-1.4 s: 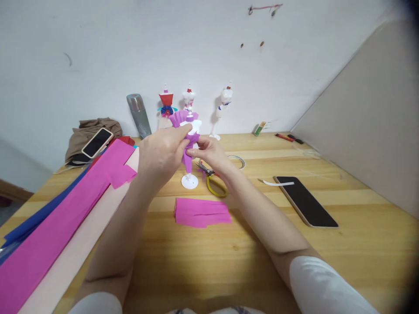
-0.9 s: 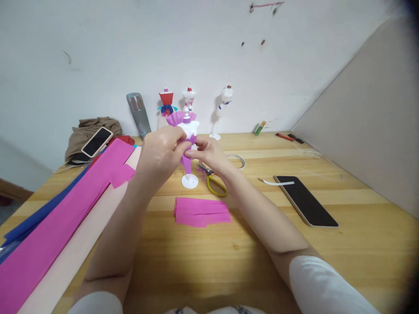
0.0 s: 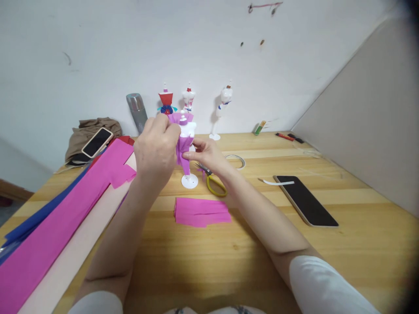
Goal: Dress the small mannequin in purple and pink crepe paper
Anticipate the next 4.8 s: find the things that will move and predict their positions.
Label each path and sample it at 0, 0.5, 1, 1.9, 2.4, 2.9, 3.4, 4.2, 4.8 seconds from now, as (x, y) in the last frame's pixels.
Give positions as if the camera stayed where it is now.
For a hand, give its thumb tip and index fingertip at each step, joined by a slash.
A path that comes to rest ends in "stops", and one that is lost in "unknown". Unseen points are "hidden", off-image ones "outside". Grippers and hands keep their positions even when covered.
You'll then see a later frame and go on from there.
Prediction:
pleated purple crepe paper: (183, 142) (183, 142) (181, 142) (182, 142) (193, 134) (195, 132) (191, 133) (184, 138) (182, 135)
left hand: (174, 131)/(179, 138) (177, 128)/(185, 129) (162, 122)/(167, 112) (175, 133)/(174, 140) (186, 153)/(182, 154) (185, 151)/(182, 158) (183, 149)/(179, 155) (189, 147)/(189, 145) (187, 141)/(183, 149)
right hand: (180, 156)/(177, 146) (180, 155)/(178, 147) (181, 154)/(179, 148) (182, 154)/(182, 148) (191, 145)/(189, 144) (194, 145)/(190, 142) (187, 146)/(189, 142) (181, 147)/(183, 134) (186, 144)/(182, 144)

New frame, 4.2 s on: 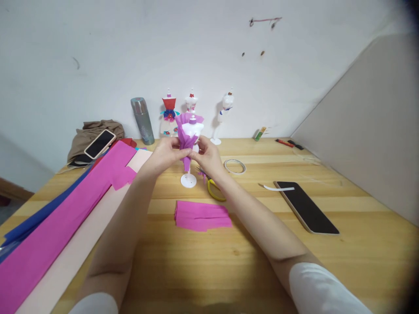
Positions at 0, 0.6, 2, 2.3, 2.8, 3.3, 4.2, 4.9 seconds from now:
pleated purple crepe paper: (187, 141) (185, 139) (183, 132) (186, 133) (188, 134) stops
left hand: (192, 151)/(191, 149) (190, 145)/(185, 152) (186, 143)/(189, 150) (184, 143)/(188, 152) (182, 140)/(186, 143) (188, 141)/(187, 142) stops
right hand: (183, 150)/(186, 138) (188, 148)/(185, 148) (188, 148)/(182, 145) (189, 146)/(182, 144) (189, 146)/(181, 142) (190, 144)/(187, 144) (190, 143)/(182, 142) (188, 145)/(181, 142)

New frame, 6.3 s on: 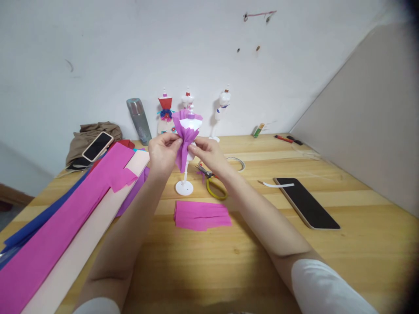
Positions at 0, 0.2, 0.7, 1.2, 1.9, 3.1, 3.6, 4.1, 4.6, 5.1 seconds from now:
left hand: (183, 139)/(182, 141) (183, 138)/(182, 142) (182, 141)/(185, 147) (192, 140)/(191, 144) (188, 142)/(194, 140) (191, 137)/(184, 156) (189, 137)/(184, 154) (193, 138)/(186, 152) (191, 139)/(186, 153) (189, 141)/(184, 155)

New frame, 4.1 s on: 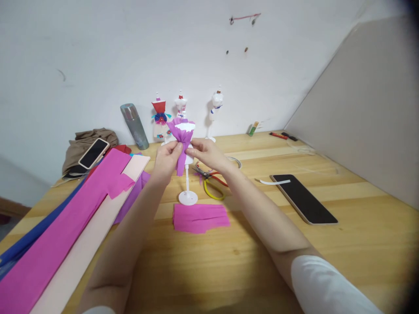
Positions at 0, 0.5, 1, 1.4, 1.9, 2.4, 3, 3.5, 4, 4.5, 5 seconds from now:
left hand: (186, 141)/(181, 156) (184, 142)/(180, 156) (183, 144)/(178, 158) (185, 144)/(182, 153) (183, 142)/(182, 145) stops
right hand: (183, 151)/(183, 152) (182, 151)/(180, 148) (179, 149)/(185, 154) (180, 149)/(183, 151) (189, 142)/(189, 139) (190, 138)/(187, 136) (187, 143)/(187, 143) (187, 146)/(188, 144) (185, 148)/(193, 152) stops

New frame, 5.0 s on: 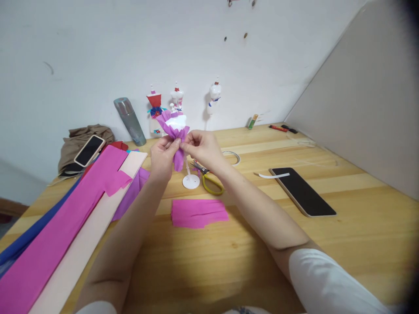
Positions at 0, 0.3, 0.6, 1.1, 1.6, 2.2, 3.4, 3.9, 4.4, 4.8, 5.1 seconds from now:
right hand: (179, 144)/(186, 148) (181, 141)/(187, 143) (186, 134)/(186, 133) (182, 138)/(190, 139) (178, 147)/(186, 148) (181, 144)/(187, 144) (185, 138)/(191, 144) (185, 142)/(189, 145) (183, 143)/(187, 146) (182, 141)/(185, 140) (182, 140)/(189, 141)

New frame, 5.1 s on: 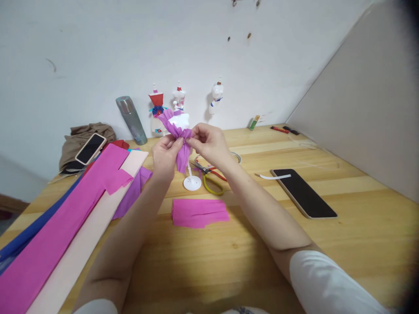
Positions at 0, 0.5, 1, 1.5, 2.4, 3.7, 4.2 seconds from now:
left hand: (189, 136)/(182, 139) (180, 131)/(173, 137) (182, 132)/(175, 138) (181, 131)/(174, 140) (178, 131)/(172, 139) (183, 133)/(178, 141) (187, 134)/(179, 141)
right hand: (185, 139)/(191, 140) (184, 150)/(188, 152) (182, 147)/(186, 143) (182, 149)/(184, 146) (185, 155)/(183, 147) (183, 144)/(185, 142) (181, 139)/(189, 146)

